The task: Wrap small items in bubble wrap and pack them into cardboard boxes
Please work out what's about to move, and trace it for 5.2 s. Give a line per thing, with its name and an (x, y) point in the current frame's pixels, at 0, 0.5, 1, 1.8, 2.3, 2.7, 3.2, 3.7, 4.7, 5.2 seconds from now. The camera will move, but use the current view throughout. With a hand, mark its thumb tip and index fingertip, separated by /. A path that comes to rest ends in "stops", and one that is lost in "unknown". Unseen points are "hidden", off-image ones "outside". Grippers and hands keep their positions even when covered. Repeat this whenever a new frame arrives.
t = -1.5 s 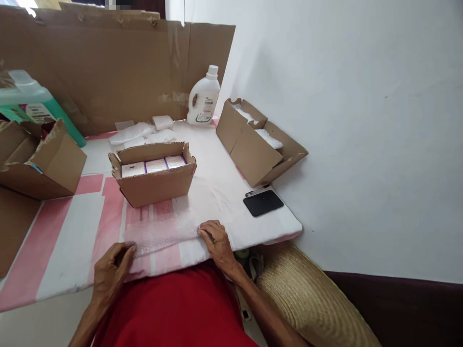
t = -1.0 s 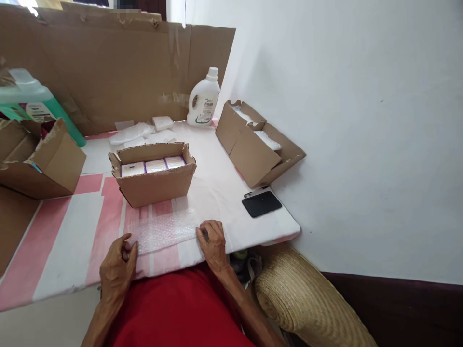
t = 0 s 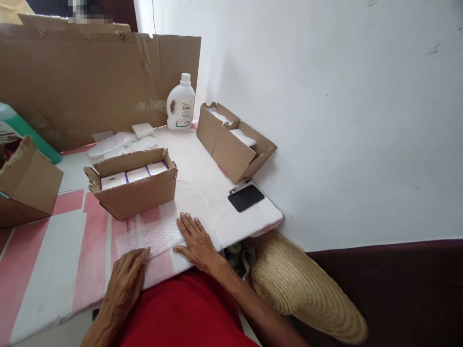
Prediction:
clear bubble wrap sheet: (150, 239) (163, 237) (171, 245) (171, 244) (170, 242) (167, 240) (173, 246) (172, 216) (145, 179) (200, 123)
cardboard box of white and purple packs: (134, 186) (134, 186) (134, 186) (134, 186) (134, 186) (134, 186) (134, 186) (134, 186) (134, 186) (118, 199)
left hand: (141, 266)/(149, 251) (143, 274)/(155, 267) (156, 266)/(156, 261) (166, 269)/(170, 252) (158, 267)/(168, 257) (158, 239)/(156, 230) (174, 254)/(176, 233) (155, 228)/(166, 219) (128, 170)/(132, 181) (100, 225)/(90, 209)
right hand: (174, 248)/(177, 220) (159, 266)/(154, 259) (183, 266)/(178, 268) (189, 260)/(186, 248) (186, 262)/(182, 251) (184, 234)/(183, 235) (174, 253)/(172, 228) (178, 220)/(172, 221) (142, 166)/(144, 173) (149, 214)/(157, 182)

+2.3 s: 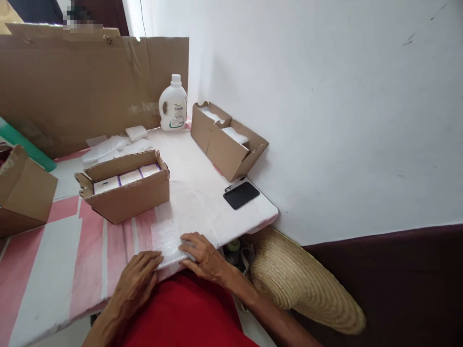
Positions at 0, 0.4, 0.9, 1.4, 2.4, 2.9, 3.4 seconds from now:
clear bubble wrap sheet: (167, 243) (164, 241) (171, 247) (168, 217) (140, 182) (192, 124) (192, 124)
cardboard box of white and purple packs: (126, 188) (126, 188) (126, 188) (126, 188) (126, 188) (111, 204) (97, 219)
left hand: (154, 269)/(164, 258) (153, 241)/(151, 232) (170, 255)/(171, 233) (147, 230)/(158, 220) (117, 174)/(123, 185) (93, 230)/(83, 215) (81, 247)/(70, 230)
right hand: (182, 262)/(178, 251) (179, 235)/(178, 235) (170, 253)/(167, 229) (170, 221)/(165, 222) (130, 169)/(134, 176) (143, 216)/(149, 184) (147, 244)/(154, 202)

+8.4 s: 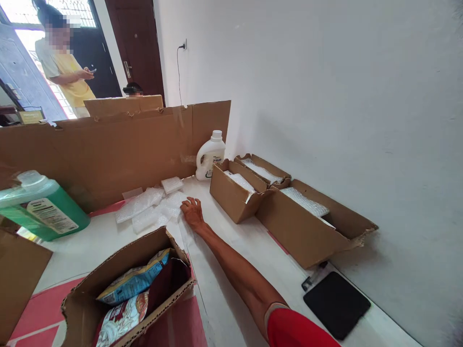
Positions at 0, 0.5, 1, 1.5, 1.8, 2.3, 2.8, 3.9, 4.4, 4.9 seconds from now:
clear bubble wrap sheet: (174, 205) (236, 205) outside outside outside outside outside outside outside outside
right hand: (184, 209)/(178, 210) (250, 210)/(246, 216) unknown

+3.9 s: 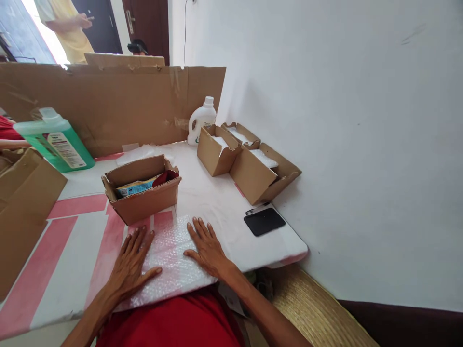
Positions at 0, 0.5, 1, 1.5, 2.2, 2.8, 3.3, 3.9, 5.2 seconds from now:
clear bubble wrap sheet: (168, 262) (166, 266) (166, 265) (165, 249) (165, 244) (165, 243) (164, 243) (178, 247) (181, 261)
left hand: (157, 266)/(151, 234) (130, 296)/(139, 270) (125, 284)/(137, 274) (134, 267)/(131, 269) (156, 277)/(161, 261) (159, 276)/(163, 259) (140, 269)/(149, 264) (178, 279)/(179, 272) (164, 285)/(177, 282)
right hand: (184, 252)/(188, 224) (205, 290)/(192, 252) (203, 264)/(195, 257) (202, 251)/(198, 255) (202, 249)/(197, 246) (184, 267)/(192, 237) (190, 254)/(193, 234) (185, 277)/(177, 272) (189, 222)/(190, 227)

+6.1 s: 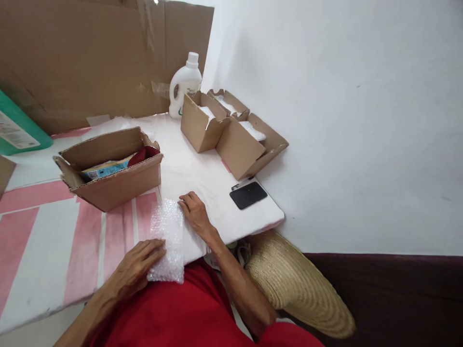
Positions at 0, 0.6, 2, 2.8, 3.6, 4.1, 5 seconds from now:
clear bubble wrap sheet: (167, 241) (167, 238) (161, 238) (158, 242) (158, 242) (147, 239) (155, 230)
left hand: (145, 264)/(167, 252) (145, 254)/(161, 250) (151, 249)/(142, 231) (151, 218)/(145, 216) (149, 221)/(148, 223) (140, 238)/(142, 238) (147, 243)/(153, 227)
right hand: (183, 201)/(177, 200) (186, 254)/(175, 253) (175, 240)/(173, 238) (169, 260)/(169, 251) (177, 256)/(170, 255) (153, 225)/(152, 228) (160, 238)/(152, 224)

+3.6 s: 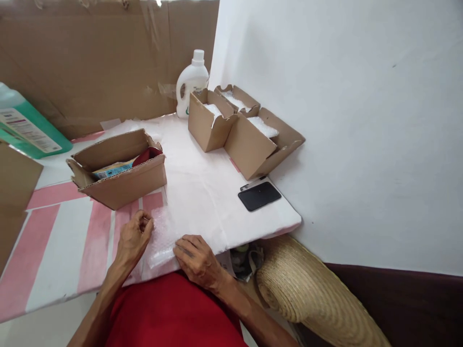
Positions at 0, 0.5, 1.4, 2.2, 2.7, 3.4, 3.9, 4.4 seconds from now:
cardboard box of snack packets: (119, 171) (119, 171) (119, 171) (119, 171) (119, 171) (139, 178) (143, 182) (224, 159)
clear bubble wrap sheet: (161, 241) (151, 238) (160, 229) (123, 161) (122, 171) (150, 170) stops
left hand: (152, 220)/(152, 222) (144, 236)/(146, 237) (151, 241)/(156, 226) (100, 166)/(114, 163) (103, 167)/(111, 170) (110, 208)/(105, 192) (121, 202)/(116, 186) (199, 149)/(198, 141)
right hand: (178, 256)/(172, 255) (156, 225)/(155, 227) (164, 237)/(156, 223) (125, 154)/(131, 160) (122, 161)/(124, 159) (175, 196)/(185, 171) (179, 207)/(188, 182) (224, 195)/(246, 182)

